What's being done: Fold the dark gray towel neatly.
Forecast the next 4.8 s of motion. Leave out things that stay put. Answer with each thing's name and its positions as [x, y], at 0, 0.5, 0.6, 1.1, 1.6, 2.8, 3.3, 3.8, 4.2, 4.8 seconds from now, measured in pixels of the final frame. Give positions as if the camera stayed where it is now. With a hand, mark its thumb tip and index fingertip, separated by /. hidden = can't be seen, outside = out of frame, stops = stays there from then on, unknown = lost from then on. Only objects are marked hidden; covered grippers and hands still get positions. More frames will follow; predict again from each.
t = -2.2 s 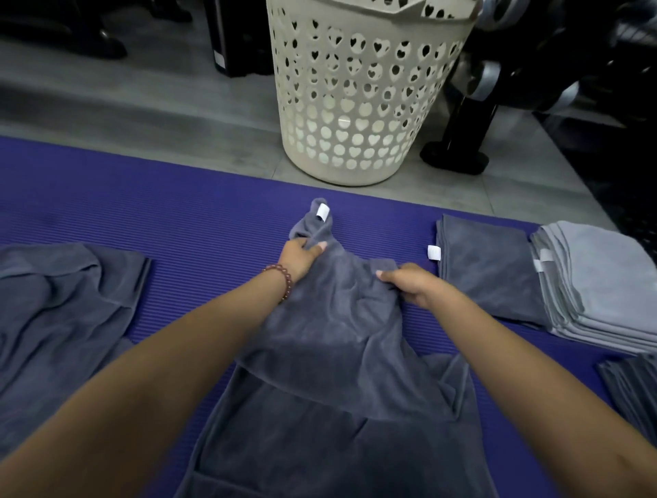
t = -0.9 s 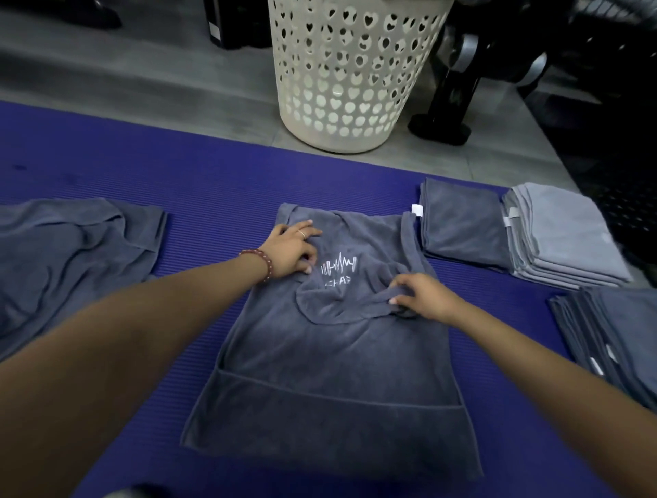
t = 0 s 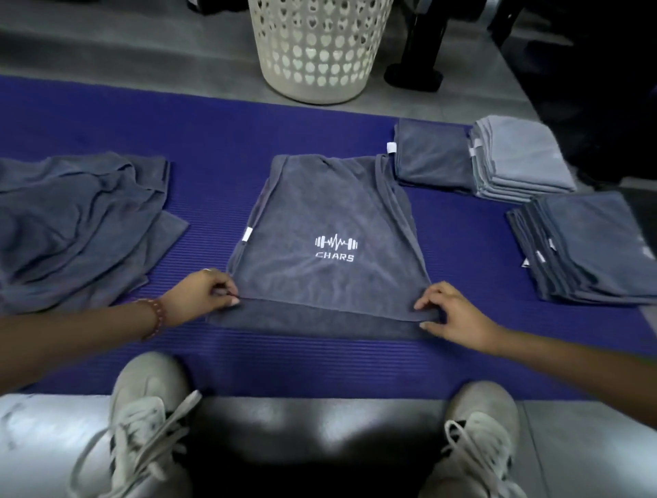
dark gray towel with white logo: [328, 241] [329, 241] [330, 240] [328, 243] [329, 244] [329, 114] [321, 192] [316, 193] [303, 178] [335, 65]
left hand: [234, 304]/[234, 299] [244, 277]/[251, 269] [241, 279]/[251, 266] [232, 319]/[240, 298] [230, 325]/[235, 296] [202, 109]/[221, 108] [220, 239]/[231, 237] [313, 188]/[320, 170] [393, 77]/[391, 76] outside
right hand: [422, 325]/[417, 313] [425, 305]/[413, 284] [434, 303]/[425, 278] [428, 326]/[427, 291] [424, 336]/[420, 296] [450, 153]/[442, 132] [421, 252]/[409, 242] [401, 193]/[414, 161] [393, 96]/[419, 55] [464, 42]/[459, 46]

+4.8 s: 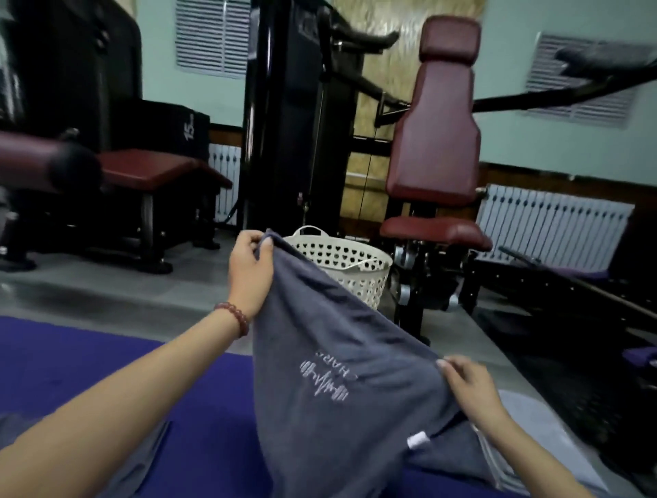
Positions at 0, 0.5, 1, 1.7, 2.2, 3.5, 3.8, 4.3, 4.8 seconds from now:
dark gray towel with white logo: [339, 385] [329, 359] [325, 299] [311, 497] outside stops
left hand: [266, 238]/[268, 240] [236, 240]/[245, 232] [224, 213]/[229, 204] outside outside outside outside outside outside
right hand: [438, 365]/[434, 372] [441, 343]/[440, 321] [438, 249]/[426, 233] outside outside outside outside outside outside

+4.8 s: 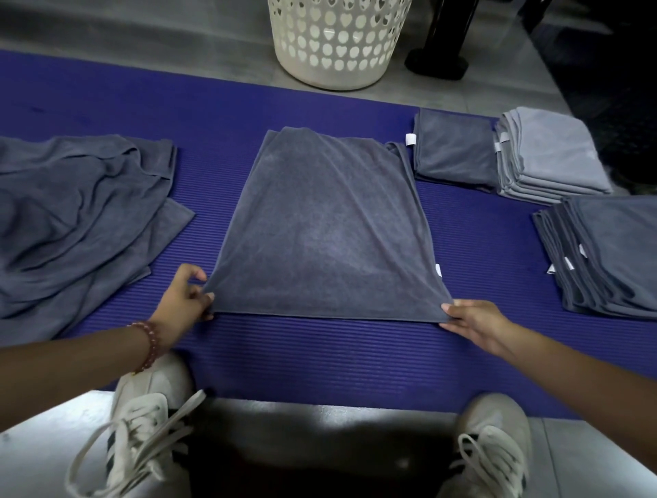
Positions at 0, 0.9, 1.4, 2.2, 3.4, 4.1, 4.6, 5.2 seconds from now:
dark gray towel with white logo: [330, 226] [331, 269] [331, 267] [331, 267] [335, 253] [338, 241] [337, 251] [335, 243]
left hand: [204, 293]/[206, 282] [245, 247]/[247, 237] [258, 277]/[260, 237] [273, 171]/[273, 163] [257, 159]/[251, 162] [255, 133]/[255, 135] [257, 153]/[251, 157] [244, 150]/[239, 142]
right hand: [438, 308]/[440, 300] [400, 267]/[397, 259] [398, 251]/[396, 229] [388, 176]/[391, 187] [421, 183]/[431, 187] [431, 183]/[429, 166] [424, 169]/[428, 169] [427, 171]/[432, 167]

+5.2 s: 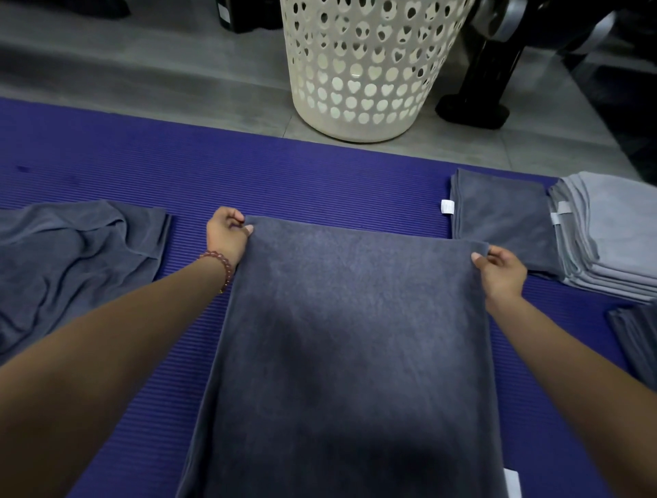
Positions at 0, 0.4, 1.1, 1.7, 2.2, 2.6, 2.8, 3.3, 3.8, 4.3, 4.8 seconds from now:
dark gray towel with white logo: [354, 349] [354, 359] [351, 361] [357, 397] [355, 407] [356, 417] [355, 411] [356, 409] [354, 414] [350, 417] [355, 370]
left hand: [248, 227]/[242, 222] [316, 318]/[320, 276] [298, 267]/[287, 225] [243, 416]/[227, 355] outside/[226, 461] outside outside outside outside outside [238, 351]/[230, 358]
right hand: [473, 256]/[477, 249] [384, 314]/[383, 279] [412, 280]/[422, 249] [478, 433]/[479, 365] outside/[482, 492] outside outside outside outside outside [512, 402]/[514, 411]

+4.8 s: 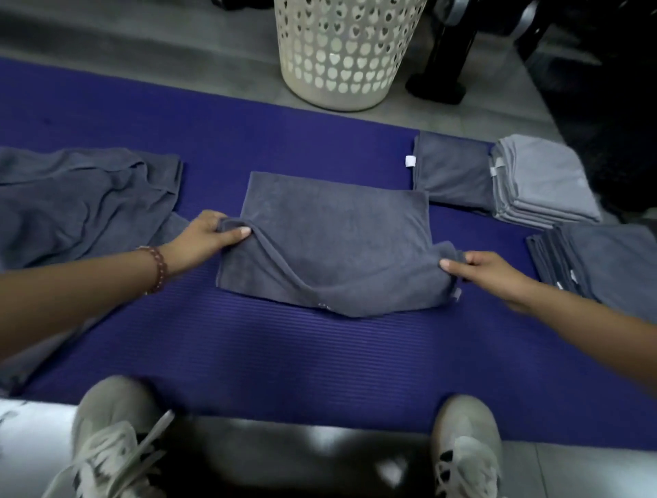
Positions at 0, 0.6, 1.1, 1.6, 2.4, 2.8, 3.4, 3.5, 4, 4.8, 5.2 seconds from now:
dark gray towel with white logo: [335, 246] [336, 232] [338, 291] [337, 291] [339, 275] stops
left hand: [253, 232]/[247, 240] [253, 244]/[245, 219] [222, 310]/[238, 281] [252, 258]/[245, 258] [258, 217]/[247, 211] [247, 264]/[240, 253] [242, 290]/[243, 279] [240, 291]/[242, 279] [250, 301]/[260, 275] [279, 248]/[266, 211] [285, 255]/[287, 223]
right hand: [439, 265]/[441, 273] [419, 267]/[428, 277] [441, 345]/[437, 338] [432, 276]/[432, 284] [431, 241]/[438, 248] [434, 292]/[449, 279] [447, 312]/[442, 276] [448, 314]/[444, 278] [414, 333]/[401, 305] [395, 281]/[415, 244] [384, 278]/[392, 243]

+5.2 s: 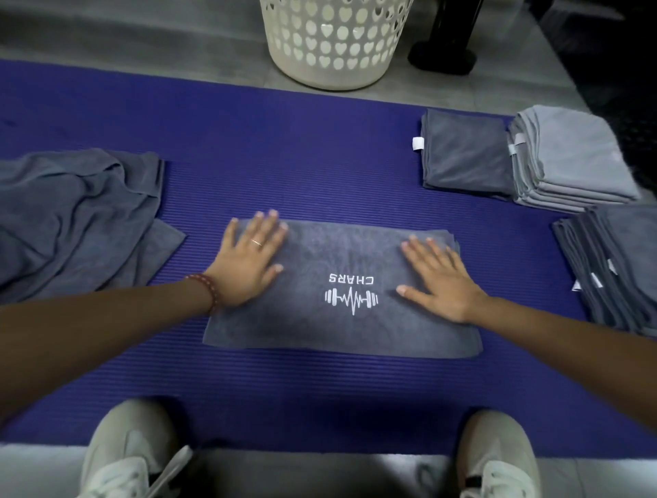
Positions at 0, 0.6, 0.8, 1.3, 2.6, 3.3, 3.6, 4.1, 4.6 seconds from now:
dark gray towel with white logo: [345, 287] [344, 290] [344, 290] [348, 287] [341, 162] [355, 241] [354, 246] [357, 293] [358, 291]
left hand: [282, 264]/[283, 225] [306, 285]/[309, 267] [339, 247]/[345, 204] [361, 246]/[367, 227] [277, 109]/[280, 72] [288, 275]/[285, 251] [293, 262]/[289, 254] [278, 290]/[282, 279] [319, 246]/[319, 236]
right hand: [396, 286]/[403, 242] [403, 316]/[391, 313] [398, 304]/[383, 293] [393, 297]/[386, 288] [419, 156]/[411, 122] [409, 300]/[398, 282] [399, 280]/[408, 268] [401, 271]/[406, 271] [402, 248]/[410, 250]

